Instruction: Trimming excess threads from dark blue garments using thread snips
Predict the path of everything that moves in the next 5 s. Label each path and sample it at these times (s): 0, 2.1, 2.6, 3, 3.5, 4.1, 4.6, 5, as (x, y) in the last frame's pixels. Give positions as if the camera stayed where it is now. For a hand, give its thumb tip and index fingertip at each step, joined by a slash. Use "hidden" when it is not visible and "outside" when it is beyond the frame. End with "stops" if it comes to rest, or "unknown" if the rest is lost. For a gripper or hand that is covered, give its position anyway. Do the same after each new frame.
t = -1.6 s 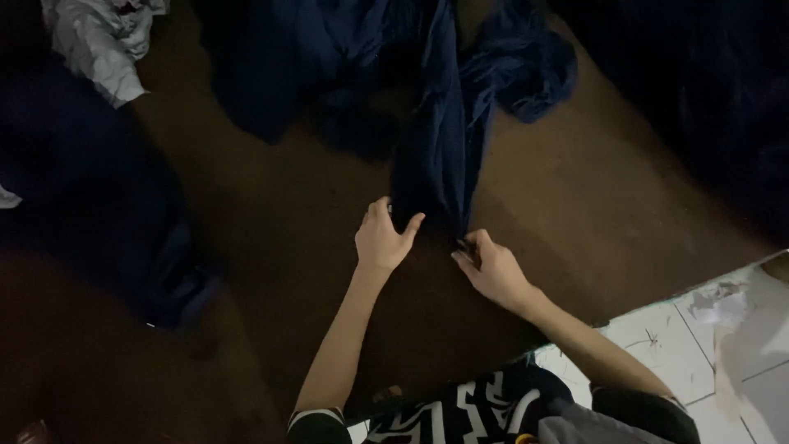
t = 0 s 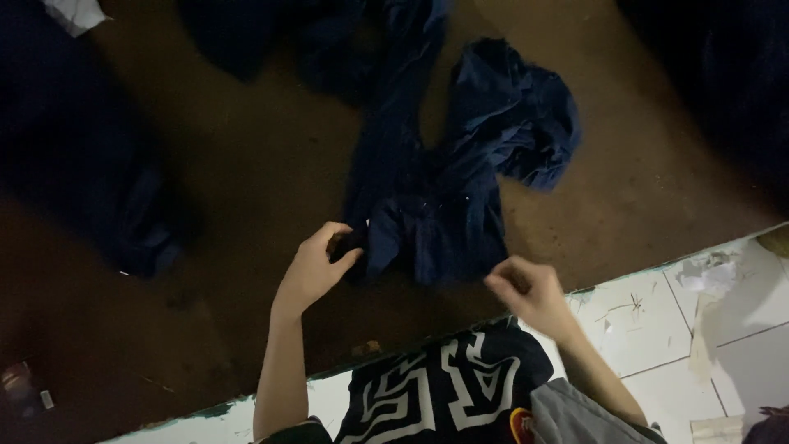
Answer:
dark blue garment: (438, 173) (402, 107) (429, 150) (425, 139) (428, 142) (430, 146) stops
yellow-handled thread snips: (515, 281) (603, 154) (553, 243) (509, 246) (505, 265) (543, 279) (509, 283) (490, 269)
left hand: (361, 251)/(353, 230) (261, 236)/(266, 244) (392, 274)/(397, 260) (473, 243)/(466, 206) (471, 261)/(478, 218) (493, 267)/(502, 260) (466, 234)/(463, 240) (467, 243)/(465, 248)
right hand: (487, 280)/(488, 277) (582, 163)/(593, 159) (540, 249)/(547, 228) (493, 246)/(494, 229) (479, 255)/(486, 247) (516, 268)/(511, 276) (498, 291)/(509, 273) (475, 273)/(489, 262)

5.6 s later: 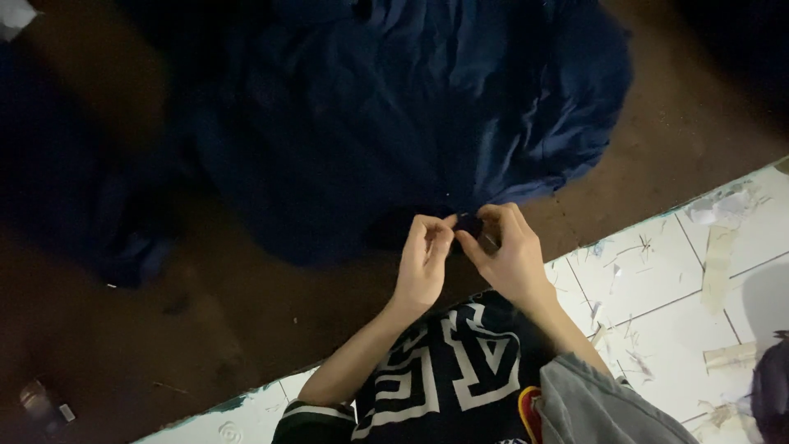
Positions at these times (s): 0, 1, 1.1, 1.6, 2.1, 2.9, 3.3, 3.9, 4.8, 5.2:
yellow-handled thread snips: (488, 234) (487, 251) (485, 251) (625, 252) (510, 274) (458, 232) (455, 234) (456, 230) (404, 254) (418, 254)
left hand: (445, 231)/(446, 238) (446, 207)/(443, 202) (458, 209)/(452, 203) (508, 235)/(503, 239) (411, 274)/(409, 258) (371, 250)/(373, 254) (418, 245)/(405, 236) (337, 247)/(343, 255) (379, 286)/(376, 293) (370, 274)/(377, 285)
right hand: (462, 234)/(480, 216) (470, 248)/(479, 239) (468, 250)/(476, 239) (583, 248)/(593, 226) (483, 271)/(475, 252) (431, 232)/(426, 242) (426, 234)/(425, 252) (428, 227)/(420, 244) (387, 255)/(371, 232) (404, 261)/(402, 227)

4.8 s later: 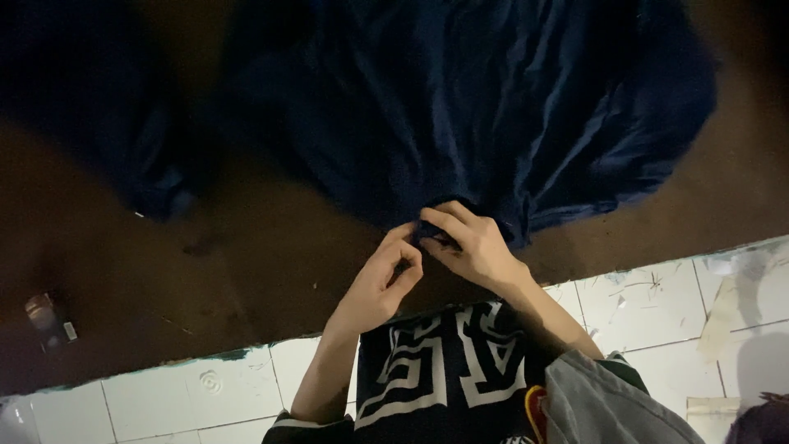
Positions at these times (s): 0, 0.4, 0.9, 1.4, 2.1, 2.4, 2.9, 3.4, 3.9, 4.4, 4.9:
yellow-handled thread snips: (446, 241) (466, 243) (469, 241) (474, 236) (452, 246) (470, 230) (489, 224) (489, 224) (492, 233) (461, 243) (486, 225)
left hand: (418, 267)/(414, 274) (413, 254)/(418, 265) (412, 242)/(407, 227) (426, 225)/(421, 219) (421, 237)/(418, 245) (413, 239)/(416, 247) (392, 229)/(399, 232) (436, 232)/(437, 221) (429, 227)/(435, 228) (427, 236)/(431, 236) (402, 222)/(410, 221)
right hand: (427, 238)/(419, 212) (449, 248)/(457, 213) (453, 250)/(465, 226) (458, 249)/(470, 219) (440, 254)/(450, 239) (449, 238)/(456, 219) (464, 223)/(467, 222) (462, 220)/(463, 222) (465, 227)/(465, 220) (455, 251)/(459, 234) (462, 228)/(460, 221)

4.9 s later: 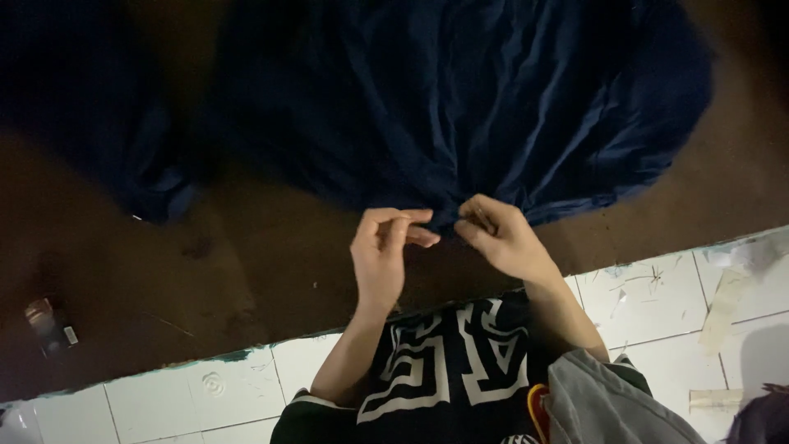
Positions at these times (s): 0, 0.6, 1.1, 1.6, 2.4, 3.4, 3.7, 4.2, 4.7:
dark blue garment: (464, 101) (466, 98) (468, 97) (464, 97) (464, 99) (467, 114) (466, 115) (475, 118) (475, 112)
yellow-handled thread snips: (483, 221) (507, 202) (512, 201) (512, 200) (516, 203) (525, 264) (536, 228) (606, 245) (579, 253)
left hand: (399, 218)/(407, 218) (430, 227)/(426, 211) (391, 244)/(396, 246) (214, 346)/(207, 348) (449, 203)/(450, 200) (350, 219)/(348, 204) (338, 206)/(346, 184) (339, 210)/(318, 181) (516, 250)/(519, 231)
right hand: (460, 224)/(458, 217) (488, 176)/(492, 185) (494, 175)/(496, 182) (505, 177)/(502, 199) (500, 177)/(506, 185) (508, 273)/(500, 260) (528, 238)/(538, 220) (585, 248)/(585, 232) (554, 249)/(553, 230)

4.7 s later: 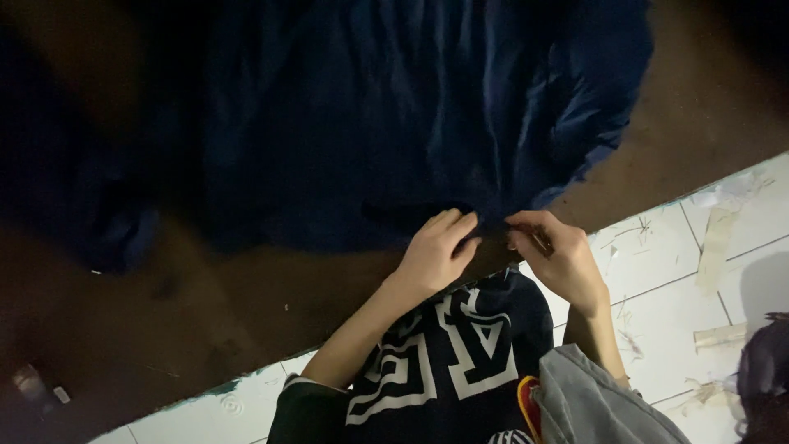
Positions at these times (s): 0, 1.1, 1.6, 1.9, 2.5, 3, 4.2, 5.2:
dark blue garment: (413, 113) (405, 108) (409, 110) (407, 111) (399, 115) stops
yellow-handled thread snips: (538, 239) (523, 253) (495, 249) (478, 233) (502, 227) (541, 232) (562, 212) (525, 242)
left hand: (480, 243)/(480, 224) (450, 233)/(449, 197) (452, 242)/(450, 200) (455, 235)/(460, 201) (432, 229)/(428, 193) (450, 213)/(421, 164) (523, 213)/(518, 212) (511, 203)/(511, 182)
right hand: (514, 239)/(509, 220) (499, 252)/(494, 243) (460, 251)/(482, 224) (463, 232)/(463, 219) (477, 209)/(476, 215) (514, 228)/(506, 213) (526, 210)/(530, 207) (527, 242)/(506, 238)

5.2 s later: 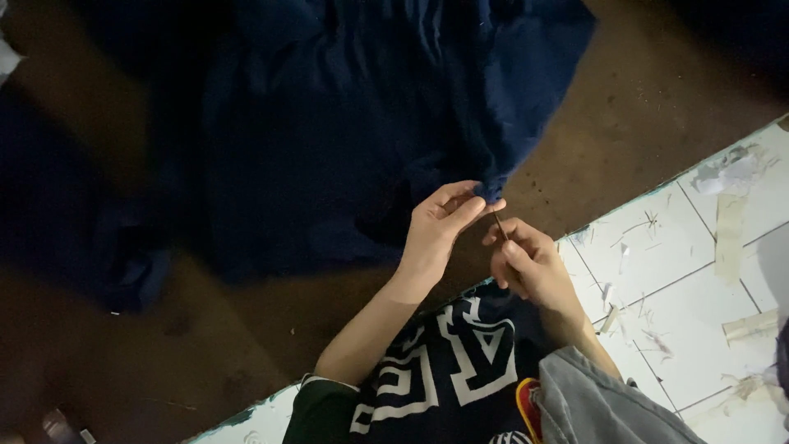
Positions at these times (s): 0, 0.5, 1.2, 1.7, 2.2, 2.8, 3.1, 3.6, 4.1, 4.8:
yellow-handled thread snips: (505, 239) (511, 246) (502, 235) (495, 230) (497, 230) (513, 251) (511, 259) (501, 236) (499, 231) (514, 240)
left hand: (485, 203)/(483, 184) (477, 189)/(475, 188) (486, 198)/(484, 200) (480, 200)/(477, 205) (479, 202)/(479, 204) (490, 206)/(486, 190) (482, 201)/(482, 194) (481, 206)/(480, 205) (483, 207)/(483, 208) (476, 208)/(476, 208)
right hand: (505, 239)/(488, 237) (514, 229)/(483, 242) (501, 216)/(483, 245) (494, 223)/(488, 248) (500, 224)/(490, 247) (515, 245)/(501, 266) (510, 250)/(495, 271) (505, 226)/(487, 251) (504, 225)/(497, 250) (518, 221)/(509, 243)

